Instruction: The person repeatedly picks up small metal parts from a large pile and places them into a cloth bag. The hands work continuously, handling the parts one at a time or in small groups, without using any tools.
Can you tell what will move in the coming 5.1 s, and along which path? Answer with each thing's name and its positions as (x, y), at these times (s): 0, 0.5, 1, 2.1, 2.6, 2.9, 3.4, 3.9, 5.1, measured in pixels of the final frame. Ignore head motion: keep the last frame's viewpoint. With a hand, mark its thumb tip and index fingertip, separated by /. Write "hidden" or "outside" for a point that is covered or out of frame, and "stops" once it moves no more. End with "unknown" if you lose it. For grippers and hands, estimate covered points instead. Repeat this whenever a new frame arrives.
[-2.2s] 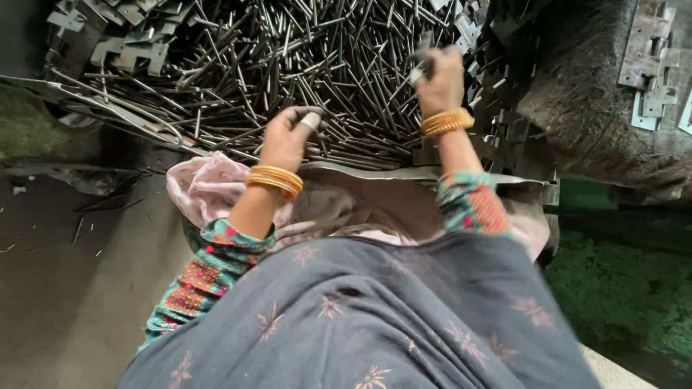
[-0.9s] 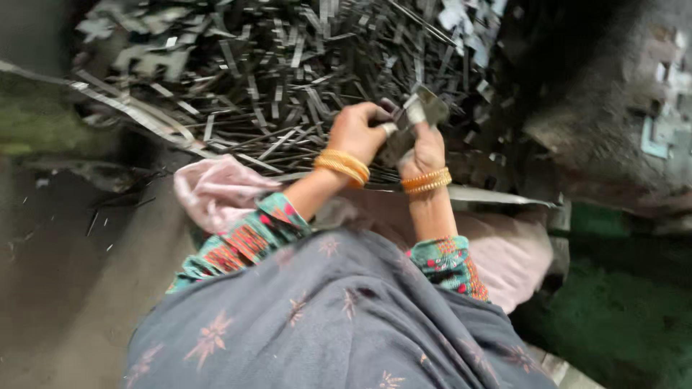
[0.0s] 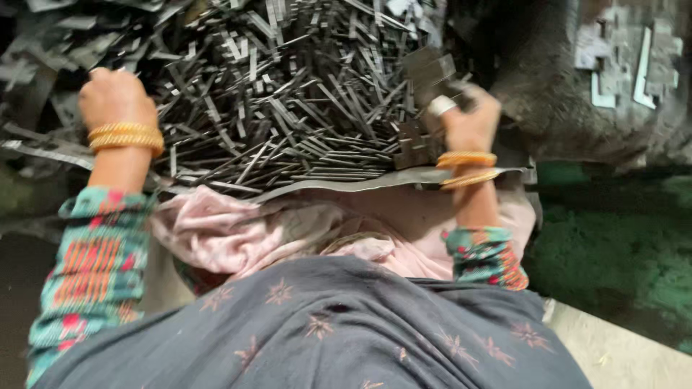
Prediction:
steel hinge leaf: (430, 78) (599, 48) hidden hidden hidden hidden hidden hidden hidden
steel hinge leaf: (428, 73) (598, 40) hidden hidden hidden hidden hidden hidden hidden
dark steel hinge leaf: hidden (325, 86) (399, 87) (526, 127) (414, 124) (399, 122) (363, 105) (381, 119) hidden
silver hinge leaf: hidden hidden hidden hidden (311, 57) (300, 61) (294, 55) stops
grey hinge leaf: hidden hidden hidden hidden (292, 33) (310, 60) (343, 109) (376, 117) hidden
left hand: (129, 86)/(125, 94) (295, 59)/(299, 51) (383, 57)/(386, 47) (450, 75)/(433, 68) (297, 59)/(283, 49) (287, 67)/(274, 52) (335, 125)/(331, 113) (158, 49)/(137, 53) (286, 84)/(277, 106)
right hand: (436, 105)/(448, 91) (598, 64)/(637, 62) unknown

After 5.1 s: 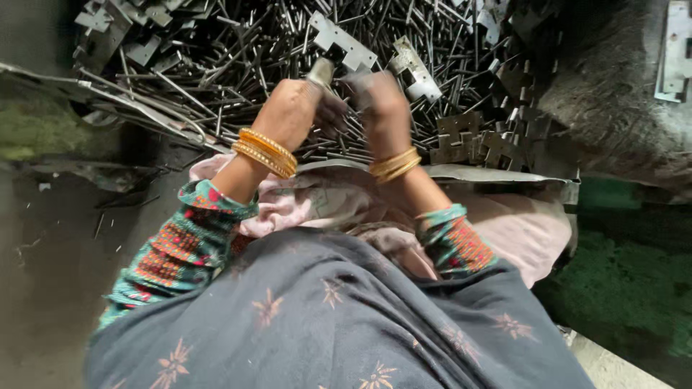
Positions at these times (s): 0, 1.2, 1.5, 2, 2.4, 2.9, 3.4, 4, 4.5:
silver hinge leaf: (343, 42) (337, 93) (364, 94) (413, 100) (372, 103) (458, 115) hidden hidden hidden
steel hinge leaf: (357, 91) (464, 106) (447, 111) (426, 103) (382, 97) (462, 120) hidden hidden hidden
steel hinge leaf: hidden hidden hidden hidden hidden hidden hidden (443, 50) (546, 63)
left hand: (322, 78)/(311, 99) (323, 84)/(321, 77) (359, 91)/(338, 65) (410, 88)/(409, 73) (351, 137)/(352, 129) (153, 15)/(153, 26) (265, 37)/(259, 27) (337, 77)/(336, 77) (398, 52)/(405, 31)
right hand: (365, 92)/(353, 74) (470, 84)/(464, 78) (443, 99)/(438, 87) (422, 94)/(416, 86) (362, 113)/(373, 82) (475, 134)/(482, 116) outside (455, 63)/(448, 57) (531, 79)/(542, 64)

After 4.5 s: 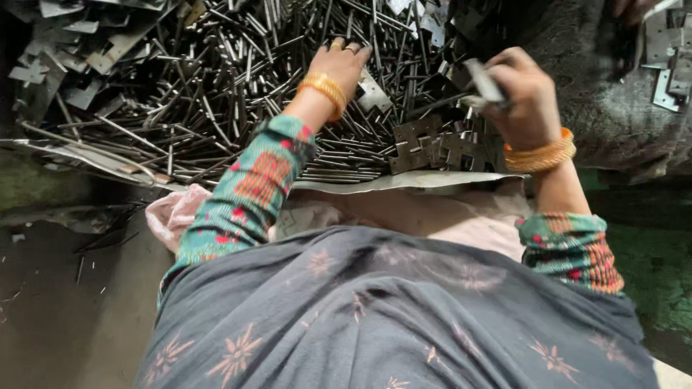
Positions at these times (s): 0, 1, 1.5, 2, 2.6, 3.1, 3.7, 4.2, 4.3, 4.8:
brass-tinted hinge leaf: (370, 91) (324, 143) (263, 175) (532, 66) hidden hidden hidden hidden hidden hidden
steel hinge leaf: (486, 83) (335, 155) (276, 169) (536, 71) hidden hidden hidden hidden hidden hidden
steel hinge leaf: hidden hidden hidden hidden (367, 109) (363, 65) (536, 72) (393, 130) (403, 119) (298, 132)
grey hinge leaf: hidden hidden hidden hidden hidden hidden hidden (389, 90) (391, 125) (291, 135)
left hand: (355, 76)/(359, 55) (329, 128)/(324, 94) (246, 178)/(253, 163) (100, 81)/(100, 84) (342, 119)/(340, 98) (323, 79)/(321, 75) (412, 111)/(402, 104) (378, 101)/(382, 90) (382, 161)/(396, 141) (286, 155)/(287, 144)
right hand: (474, 98)/(482, 84) (353, 121)/(326, 116) (278, 176)/(271, 154) (534, 75)/(561, 76) (374, 128)/(367, 116) (357, 89)/(377, 86) (539, 46)/(521, 47) (421, 109)/(399, 98) (408, 110)/(379, 105) (300, 146)/(314, 110)

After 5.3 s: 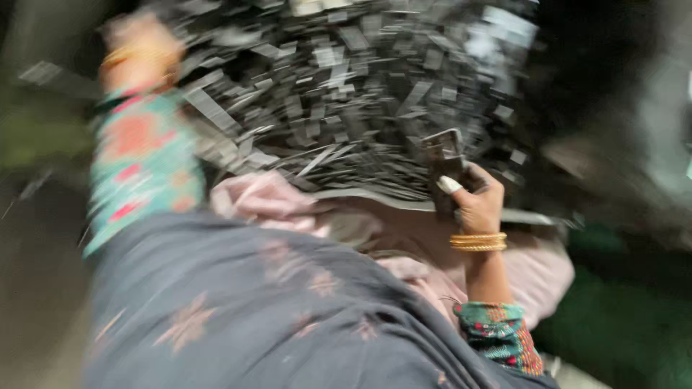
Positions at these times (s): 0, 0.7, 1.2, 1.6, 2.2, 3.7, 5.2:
steel hinge leaf: hidden hidden (435, 80) outside (513, 159) hidden hidden
steel hinge pin: hidden hidden hidden (678, 103) (500, 155) hidden hidden
left hand: (151, 36)/(132, 21) (312, 80)/(316, 82) (389, 104)/(390, 89) (519, 90)/(521, 85) (453, 98)/(450, 83) (413, 179)/(416, 159) (228, 110)/(217, 106)
right hand: (444, 179)/(450, 162) (545, 118)/(587, 88) (437, 90)/(451, 87) outside (522, 143)/(515, 131) (677, 82)/outside (387, 205)/(393, 180)

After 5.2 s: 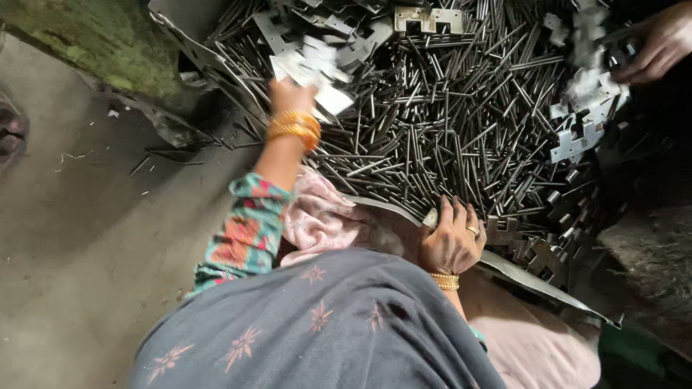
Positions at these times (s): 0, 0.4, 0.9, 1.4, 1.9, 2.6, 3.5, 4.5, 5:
bunch of hinge leaves: (314, 73) (409, 100) (409, 100) (409, 100) (409, 100) (409, 100) (409, 100) hidden hidden
left hand: (320, 84)/(311, 78) (347, 34)/(344, 42) (330, 1)/(324, 1) (369, 83)/(361, 70) (633, 179)/(632, 150) (614, 191)/(597, 184) (442, 129)/(441, 123) (494, 138)/(503, 128) (520, 126)/(535, 114)
right hand: (431, 217)/(445, 196) (434, 216)/(447, 197) (435, 205)/(440, 186) (452, 207)/(465, 190) (555, 247)/(565, 244) (538, 258)/(551, 257) (530, 214)/(524, 212) (654, 193)/(678, 173) (492, 182)/(496, 184)

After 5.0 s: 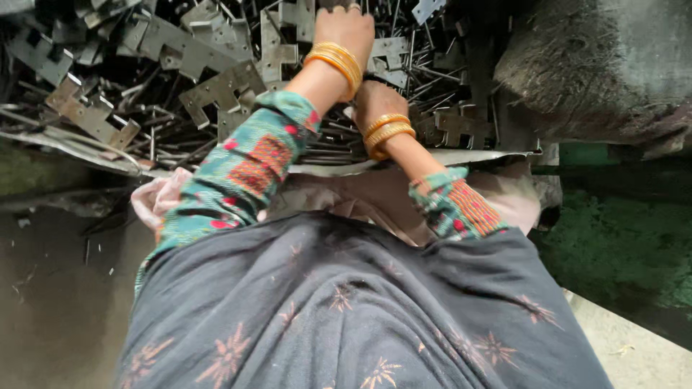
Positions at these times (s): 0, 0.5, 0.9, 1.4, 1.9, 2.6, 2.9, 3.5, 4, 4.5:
dark steel hinge leaf: (501, 43) (503, 58) (450, 42) hidden hidden hidden hidden hidden hidden hidden
dark grey hinge leaf: hidden (327, 28) (234, 48) (228, 59) (312, 76) (369, 110) (384, 121) (468, 50) hidden hidden
tarnished hinge leaf: hidden hidden hidden (423, 100) (415, 108) (388, 101) (390, 126) (473, 55) hidden hidden
steel hinge leaf: hidden hidden hidden hidden hidden hidden hidden hidden (347, 54) (380, 50)
left hand: (354, 43)/(359, 24) (319, 27)/(314, 15) (197, 12)/(170, 13) (213, 43)/(204, 37) (304, 51)/(308, 35) (359, 128)/(360, 120) (354, 111)/(357, 102) (294, 102)/(288, 63) (318, 45)/(335, 66) (321, 42)/(312, 41)
right hand: (359, 109)/(365, 109) (457, 56)/(460, 49) (441, 51)/(440, 54) (438, 112)/(431, 103) (432, 82)/(422, 82) (393, 84)/(394, 70) (394, 138)/(398, 110) (432, 63)/(437, 44) (352, 75)/(348, 50) (380, 50)/(392, 49)

